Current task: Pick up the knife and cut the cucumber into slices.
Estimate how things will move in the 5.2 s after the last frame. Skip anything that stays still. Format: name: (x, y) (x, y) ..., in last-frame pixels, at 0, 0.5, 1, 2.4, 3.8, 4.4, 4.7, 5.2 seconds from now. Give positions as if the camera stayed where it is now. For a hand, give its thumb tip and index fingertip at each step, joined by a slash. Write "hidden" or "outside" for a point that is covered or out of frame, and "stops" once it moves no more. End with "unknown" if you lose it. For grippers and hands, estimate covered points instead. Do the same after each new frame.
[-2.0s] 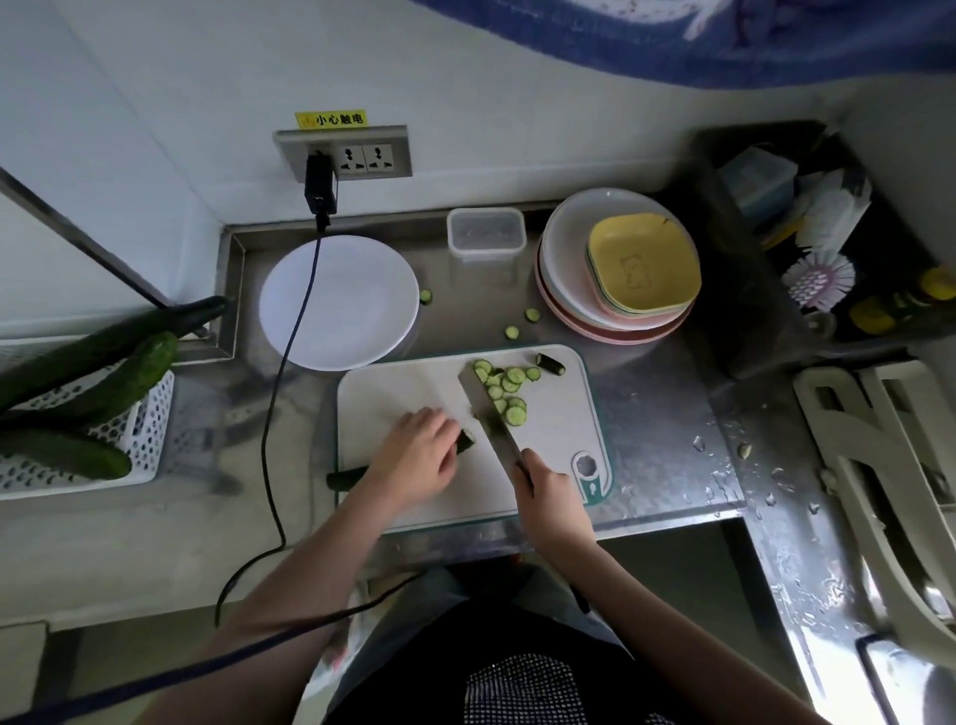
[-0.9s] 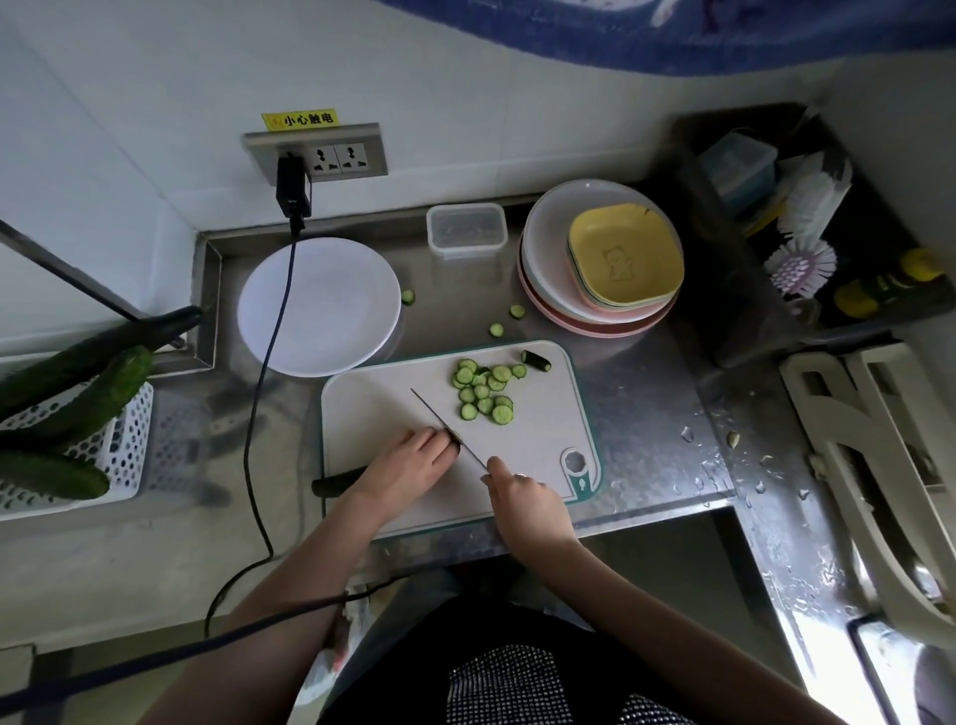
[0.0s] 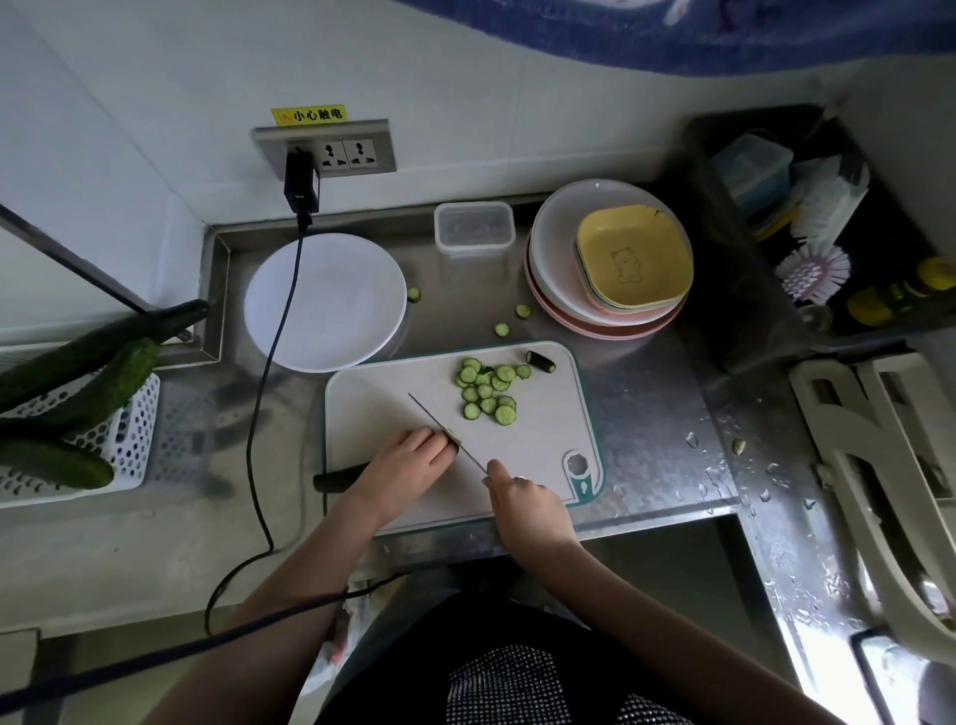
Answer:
kitchen knife with black handle: (475, 460) (476, 462) (470, 465) (463, 465) (469, 464) (491, 436) (465, 445) (461, 430)
right hand: (486, 478)/(495, 474) (495, 484)/(495, 478) (503, 494)/(492, 477) (489, 493)/(481, 477) (510, 503)/(489, 477) (502, 451)/(509, 453) (472, 454)/(483, 456) (476, 430)/(476, 421)

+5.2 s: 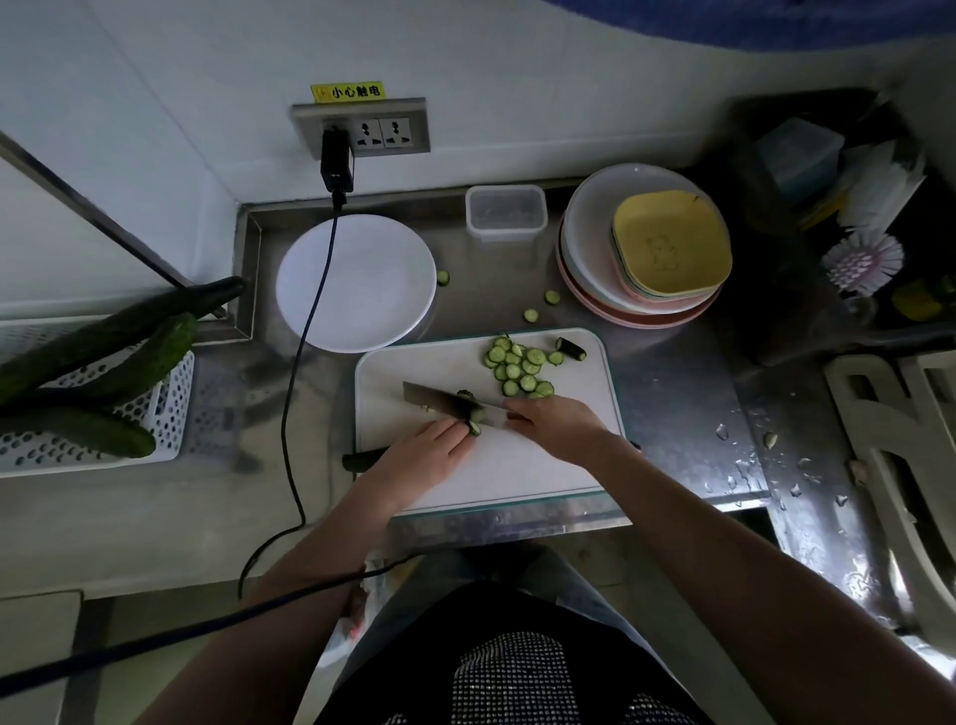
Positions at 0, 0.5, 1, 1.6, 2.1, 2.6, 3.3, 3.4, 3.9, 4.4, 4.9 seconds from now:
kitchen knife with black handle: (490, 414) (486, 417) (511, 410) (482, 445) (481, 444) (482, 448) (488, 449) (487, 452) stops
left hand: (446, 446)/(469, 432) (445, 453)/(465, 439) (444, 444)/(457, 439) (450, 445)/(465, 427) (452, 447)/(464, 427) (451, 448)/(462, 431) (449, 441)/(461, 435) (447, 442)/(457, 436) stops
right hand: (505, 414)/(505, 405) (495, 413)/(501, 413) (517, 413)/(522, 413) (494, 463)/(502, 457) (494, 465)/(499, 459) (499, 473)/(501, 465) (523, 485)/(508, 467) (507, 478)/(506, 470) (514, 487)/(506, 476) stops

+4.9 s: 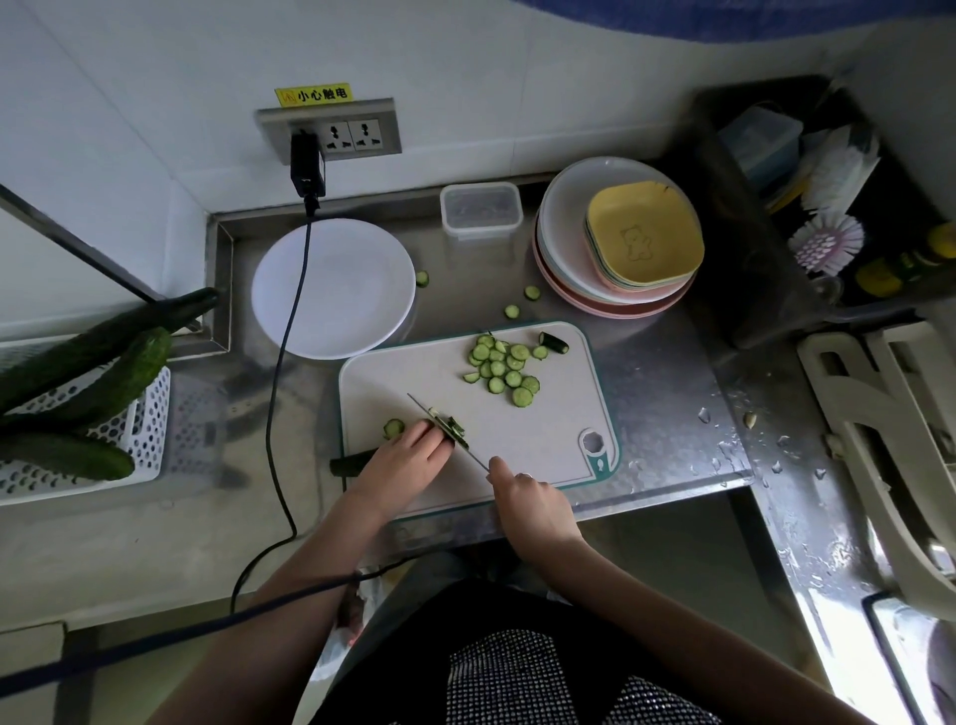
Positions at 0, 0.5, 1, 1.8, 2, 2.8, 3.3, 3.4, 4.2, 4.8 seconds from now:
kitchen knife with black handle: (475, 457) (480, 453) (473, 456) (473, 457) (471, 456) (505, 439) (529, 434) (534, 431) (544, 426) (560, 419)
partly sliced cucumber: (388, 453) (388, 452) (387, 452) (385, 453) (385, 452) (410, 454) stops
single cucumber slice: (394, 429) (394, 429) (394, 429) (394, 429) (394, 429) (393, 425) (407, 407) (420, 400) (437, 406) hidden
left hand: (425, 450)/(440, 441) (426, 454)/(442, 443) (426, 449)/(438, 442) (428, 448)/(437, 450) (425, 447)/(435, 448) (399, 428)/(389, 407) (410, 414)/(411, 408) (420, 411)/(423, 401) (439, 414)/(435, 400) (537, 397)/(542, 362)
right hand: (499, 483)/(495, 474) (516, 488)/(500, 471) (496, 482)/(492, 473) (496, 486)/(491, 476) (493, 483)/(490, 476) (510, 446)/(516, 464) (531, 439)/(534, 457) (535, 437)/(539, 454) (549, 430)/(549, 448) (566, 429)/(579, 412)

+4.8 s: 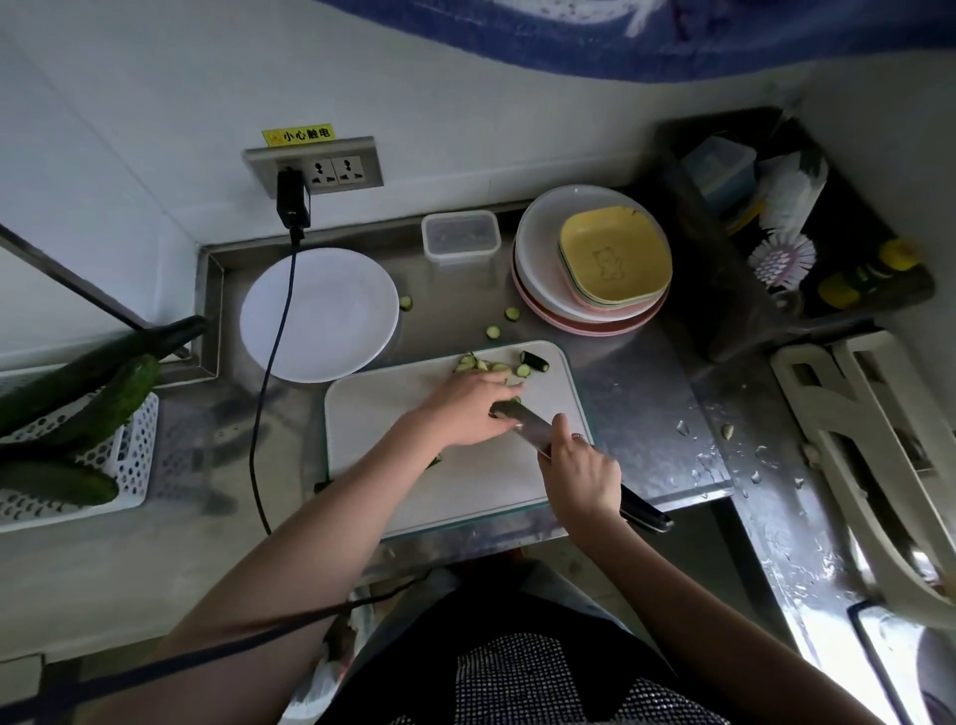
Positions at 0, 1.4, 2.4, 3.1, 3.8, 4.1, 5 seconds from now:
kitchen knife with black handle: (539, 435) (539, 454) (530, 433) (442, 470) (447, 472) (446, 472) (439, 477)
pile of cucumber slices: (487, 375) (498, 389) (478, 394) stops
left hand: (516, 414)/(522, 380) (508, 427)/(489, 405) (438, 398)/(429, 401) (400, 485)/(425, 455) (416, 470)/(427, 454) (411, 461)/(423, 448) (407, 472)/(421, 451)
right hand: (545, 444)/(558, 428) (566, 494)/(567, 465) (537, 438)/(550, 441) (474, 504)/(462, 481) (474, 502)/(463, 484) (471, 503)/(462, 488) (468, 508)/(457, 488)

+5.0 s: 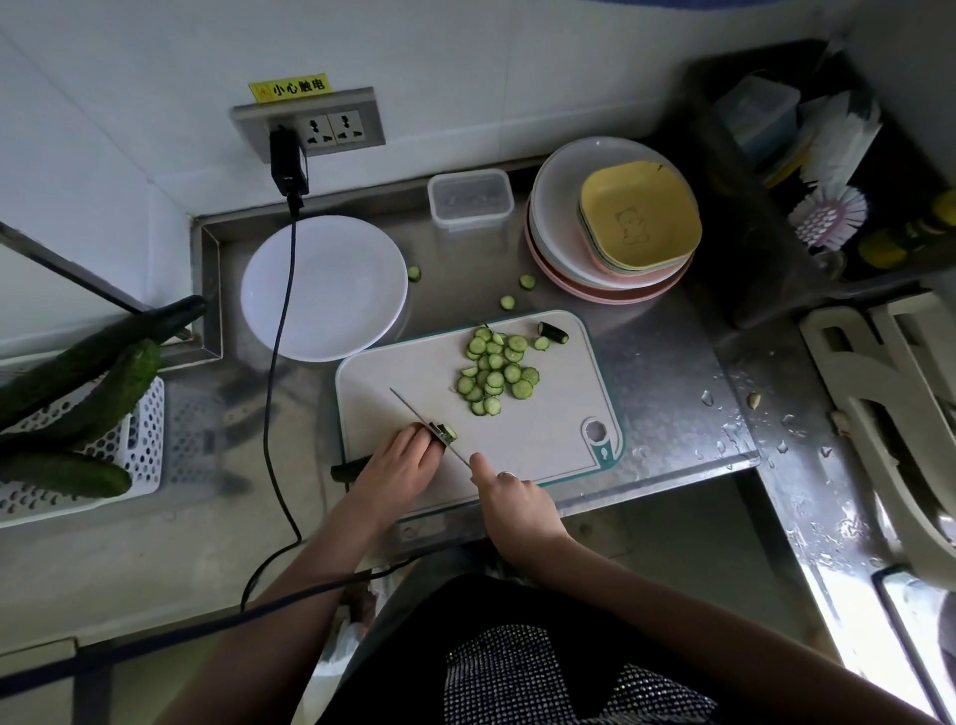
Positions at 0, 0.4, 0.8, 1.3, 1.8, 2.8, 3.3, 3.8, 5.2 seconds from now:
kitchen knife with black handle: (459, 456) (459, 455) (464, 452) (479, 438) (479, 440) (480, 447) stops
partly sliced cucumber: (382, 457) (382, 458) (381, 457) (406, 448) (406, 447) (405, 446) (401, 448) stops
left hand: (426, 452)/(438, 430) (427, 453)/(440, 430) (424, 449)/(434, 437) (440, 453)/(456, 424) (442, 441)/(457, 424) (439, 448)/(454, 431) (437, 447)/(451, 433) (434, 448)/(449, 434) (428, 450)/(443, 444)
right hand: (490, 487)/(478, 467) (500, 489)/(478, 462) (503, 485)/(484, 460) (499, 465)/(495, 449) (505, 468)/(498, 450) (523, 481)/(502, 455) (506, 479)/(498, 463) (524, 484)/(502, 460) (487, 476)/(494, 473)

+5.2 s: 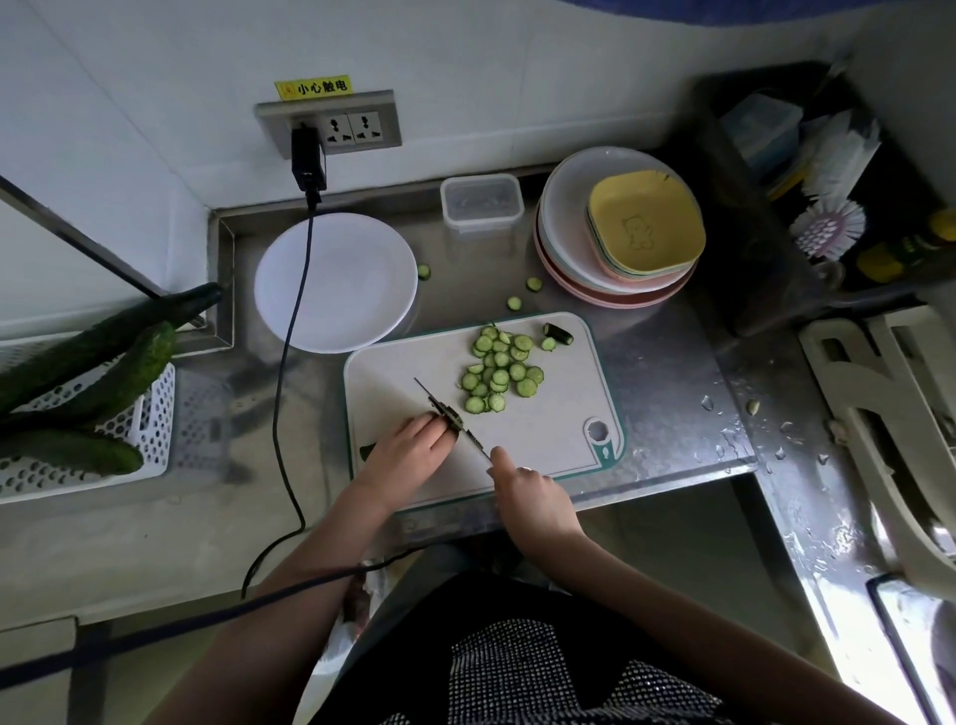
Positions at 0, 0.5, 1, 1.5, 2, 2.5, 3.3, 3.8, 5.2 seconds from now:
kitchen knife with black handle: (480, 445) (478, 448) (473, 450) (476, 450) (467, 453) (503, 418) (540, 407) (557, 421) (562, 428)
left hand: (433, 442)/(448, 439) (433, 438)/(441, 444) (428, 442)/(442, 437) (426, 442)/(440, 439) (419, 444)/(434, 438) (412, 444)/(433, 433) (474, 389)/(479, 361) (436, 356)/(454, 334) (528, 399)/(514, 334)
right hand: (491, 469)/(497, 467) (518, 484)/(498, 463) (501, 481)/(492, 465) (509, 483)/(495, 462) (511, 489)/(489, 463) (510, 439)/(517, 438) (543, 412)/(558, 423) (578, 432)/(582, 432) (595, 456)/(591, 429)

